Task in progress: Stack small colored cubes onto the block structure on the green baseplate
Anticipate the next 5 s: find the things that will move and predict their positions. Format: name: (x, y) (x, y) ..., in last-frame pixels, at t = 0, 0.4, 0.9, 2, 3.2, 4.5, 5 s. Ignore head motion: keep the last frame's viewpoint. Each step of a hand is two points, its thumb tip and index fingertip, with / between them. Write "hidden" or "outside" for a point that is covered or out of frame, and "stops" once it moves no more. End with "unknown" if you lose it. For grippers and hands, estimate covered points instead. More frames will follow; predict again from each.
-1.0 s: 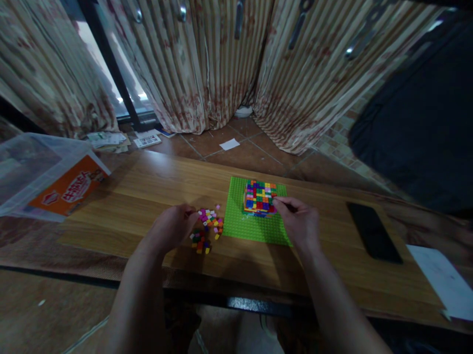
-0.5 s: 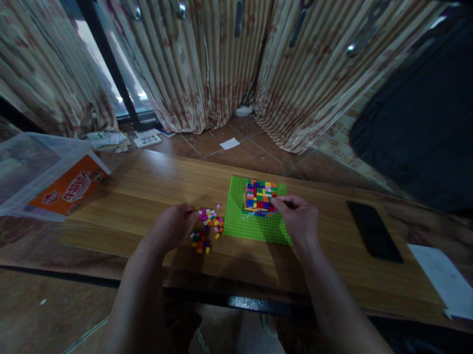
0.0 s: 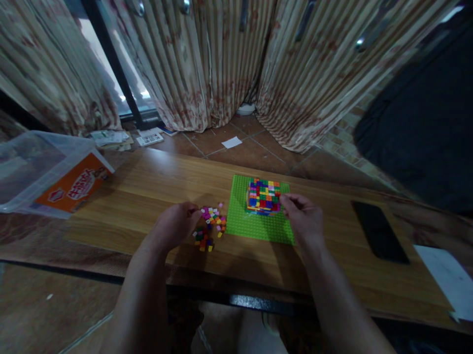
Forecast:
small yellow cube: (220, 235) (220, 235) (220, 235) (216, 231) (277, 195) (277, 194) hidden
right hand: (281, 196)/(280, 197) (276, 197)/(280, 199) (276, 199)/(280, 201) (220, 238)/(214, 238) (280, 198)/(280, 197) (294, 191)/(296, 200) (216, 253)/(213, 249)

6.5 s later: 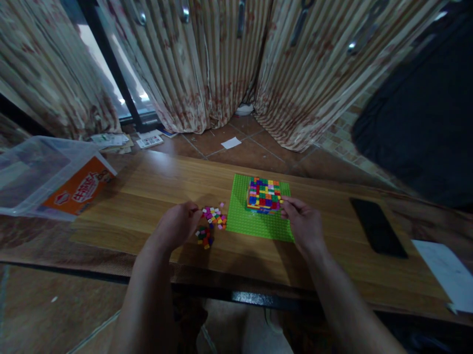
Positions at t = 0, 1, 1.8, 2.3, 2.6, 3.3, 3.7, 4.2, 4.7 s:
small orange-yellow cube: (206, 247) (206, 247) (206, 247) (205, 244) (218, 231) (281, 204) (280, 203) (278, 202) hidden
right hand: (281, 201)/(279, 199) (275, 199)/(282, 206) (220, 246)/(215, 244) (208, 246)/(204, 246) (222, 235)/(216, 236) (281, 202)/(283, 204) (279, 198)/(282, 203) (276, 200)/(281, 205) (278, 204)/(277, 212)

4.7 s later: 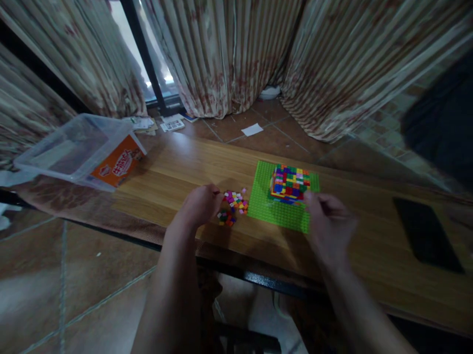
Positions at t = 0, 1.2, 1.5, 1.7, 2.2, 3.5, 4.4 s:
small yellow cube: hidden (243, 212) (314, 193) (317, 197) (306, 194) stops
right hand: (308, 192)/(304, 201) (248, 215)/(241, 216) (314, 195)/(314, 193) (317, 199)/(316, 197) (308, 194)/(316, 182) (307, 195)/(336, 176) (311, 192)/(322, 183)

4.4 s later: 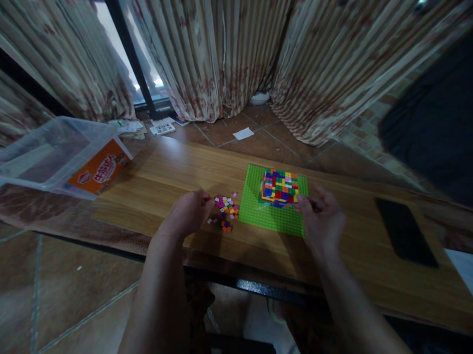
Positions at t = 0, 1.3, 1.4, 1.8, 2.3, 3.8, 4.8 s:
small pale cube: hidden hidden hidden (210, 221) (211, 224) (290, 190) (292, 192)
left hand: (212, 203)/(212, 210) (212, 202)/(212, 212) (212, 202)/(212, 212) (205, 204)/(210, 212) (199, 200)/(203, 208) (207, 201)/(207, 212) (209, 202)/(208, 212)
right hand: (300, 196)/(310, 186) (295, 192)/(296, 195) (296, 192)/(296, 195) (268, 213)/(263, 211) (213, 224)/(208, 226) (294, 194)/(287, 192) (291, 192)/(294, 189)

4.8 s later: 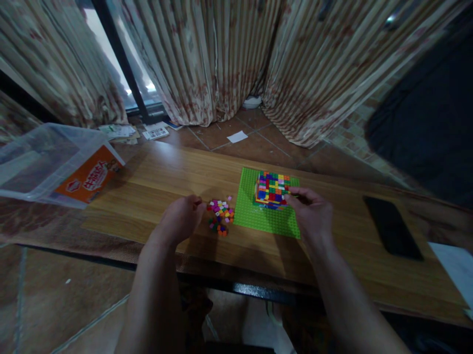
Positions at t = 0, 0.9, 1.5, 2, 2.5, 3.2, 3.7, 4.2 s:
small white cube: hidden hidden hidden (218, 208) (223, 201) (276, 205) (286, 195) (285, 197)
left hand: (204, 206)/(204, 216) (213, 206)/(217, 208) (213, 215)/(218, 213) (221, 212)/(219, 210) (224, 203)/(223, 206) (265, 214)/(261, 219) (253, 205)/(246, 213) (245, 200)/(238, 209)
right hand: (284, 194)/(288, 191) (293, 192)/(292, 191) (293, 193)/(293, 191) (293, 193)/(292, 191) (294, 196)/(289, 193) (279, 209)/(274, 206) (292, 198)/(283, 194) (289, 197)/(283, 197)

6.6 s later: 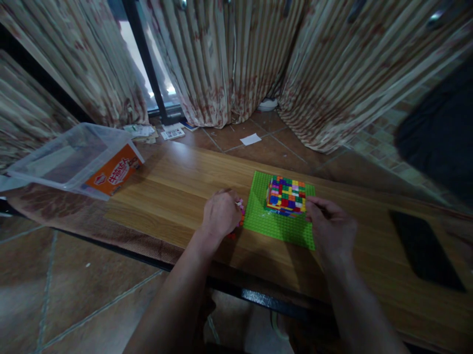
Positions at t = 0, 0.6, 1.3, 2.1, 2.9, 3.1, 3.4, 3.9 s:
small white cube: hidden hidden (238, 198) (284, 209) (296, 204) stops
left hand: (235, 203)/(240, 205) (239, 202)/(238, 207) (234, 198)/(238, 201) (282, 211)/(280, 202) (230, 202)/(233, 204) (233, 202)/(234, 208) (232, 202)/(235, 210) (228, 210)/(238, 211)
right hand: (306, 200)/(305, 200) (307, 201)/(305, 200) (314, 200)/(309, 199) (289, 212)/(285, 211) (301, 205)/(294, 207) (300, 206)/(296, 209) stops

